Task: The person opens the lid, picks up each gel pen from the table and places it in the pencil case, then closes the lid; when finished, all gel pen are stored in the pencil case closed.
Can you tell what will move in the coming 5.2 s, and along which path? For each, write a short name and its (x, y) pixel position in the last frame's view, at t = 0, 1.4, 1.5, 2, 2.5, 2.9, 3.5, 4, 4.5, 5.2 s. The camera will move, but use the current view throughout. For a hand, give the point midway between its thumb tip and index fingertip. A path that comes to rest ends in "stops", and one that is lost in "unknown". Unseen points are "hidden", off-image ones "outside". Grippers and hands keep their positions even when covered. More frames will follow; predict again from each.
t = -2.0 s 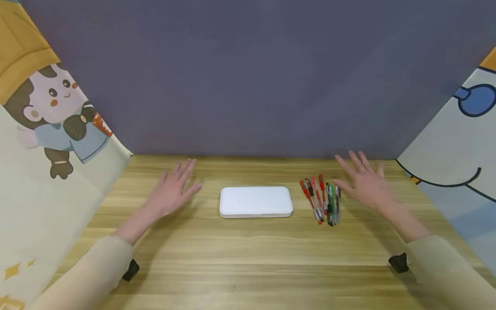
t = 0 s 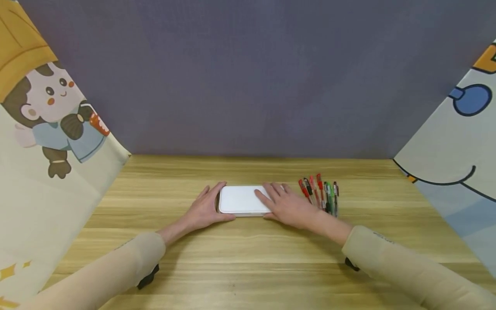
white pencil case: (253, 201) (255, 199) (256, 199) (255, 190) (255, 187) (253, 187) (252, 192) stops
right hand: (262, 205) (265, 193) (265, 189) (271, 162) (274, 156) (275, 154) (300, 170) (303, 185) (304, 186) (304, 189)

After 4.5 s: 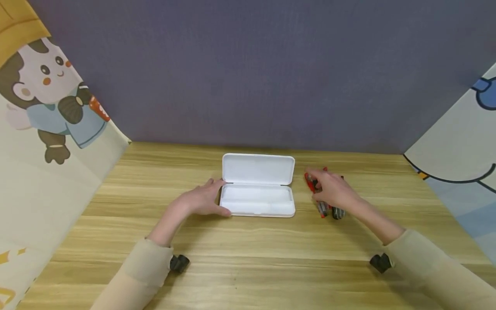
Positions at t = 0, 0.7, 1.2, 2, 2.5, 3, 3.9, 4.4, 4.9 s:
red gel pen with clear barrel: (313, 191) (313, 193) (312, 191) (300, 165) (271, 174) (262, 186) (261, 192) stops
right hand: (312, 183) (312, 186) (315, 184) (303, 158) (266, 171) (258, 186) (261, 190) (287, 172) (314, 168)

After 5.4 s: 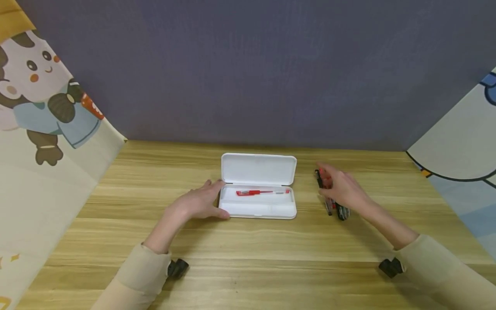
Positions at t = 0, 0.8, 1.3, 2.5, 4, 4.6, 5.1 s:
black-capped clear gel pen: (323, 191) (317, 192) (317, 189) (298, 161) (264, 199) stops
right hand: (321, 178) (319, 183) (320, 183) (302, 154) (265, 193) (300, 180) (325, 169)

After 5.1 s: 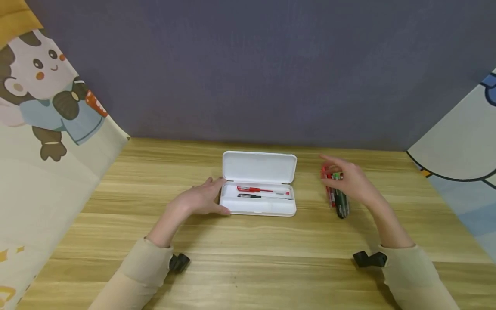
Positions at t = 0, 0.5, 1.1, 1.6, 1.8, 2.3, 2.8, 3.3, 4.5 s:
pinkish-red gel pen: (328, 189) (328, 189) (326, 186) (325, 187) (325, 187) (321, 188) (319, 180) (287, 174) (263, 192)
right hand: (324, 168) (326, 171) (326, 177) (324, 181) (324, 182) (325, 182) (320, 175) (287, 173) (265, 187)

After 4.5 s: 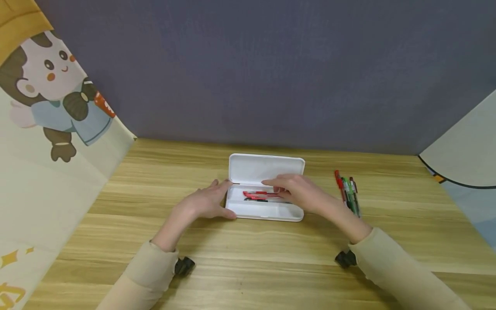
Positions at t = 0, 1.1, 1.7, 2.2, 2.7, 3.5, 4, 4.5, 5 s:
red gel pen with clear barrel: (342, 189) (342, 189) (342, 192) (337, 190) (339, 185) (309, 172) (278, 180) (268, 188) (267, 192)
right hand: (272, 191) (336, 181) (340, 183) (338, 184) (340, 178) (310, 169) (275, 178) (264, 186) (269, 188)

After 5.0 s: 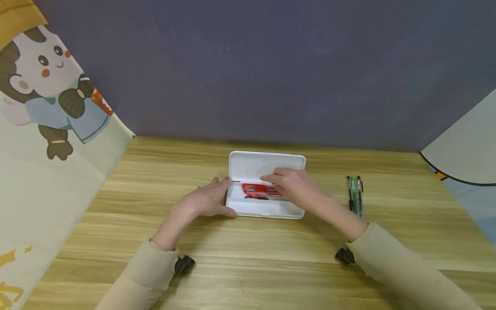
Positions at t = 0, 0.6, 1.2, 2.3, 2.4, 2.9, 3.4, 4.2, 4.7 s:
maroon-tipped gel pen: (361, 195) (361, 195) (361, 195) (364, 198) (365, 198) (367, 193) (364, 178) (312, 166) (284, 176)
right hand: (271, 184) (315, 179) (359, 177) (366, 189) (367, 189) (370, 184) (367, 167) (313, 161) (279, 172)

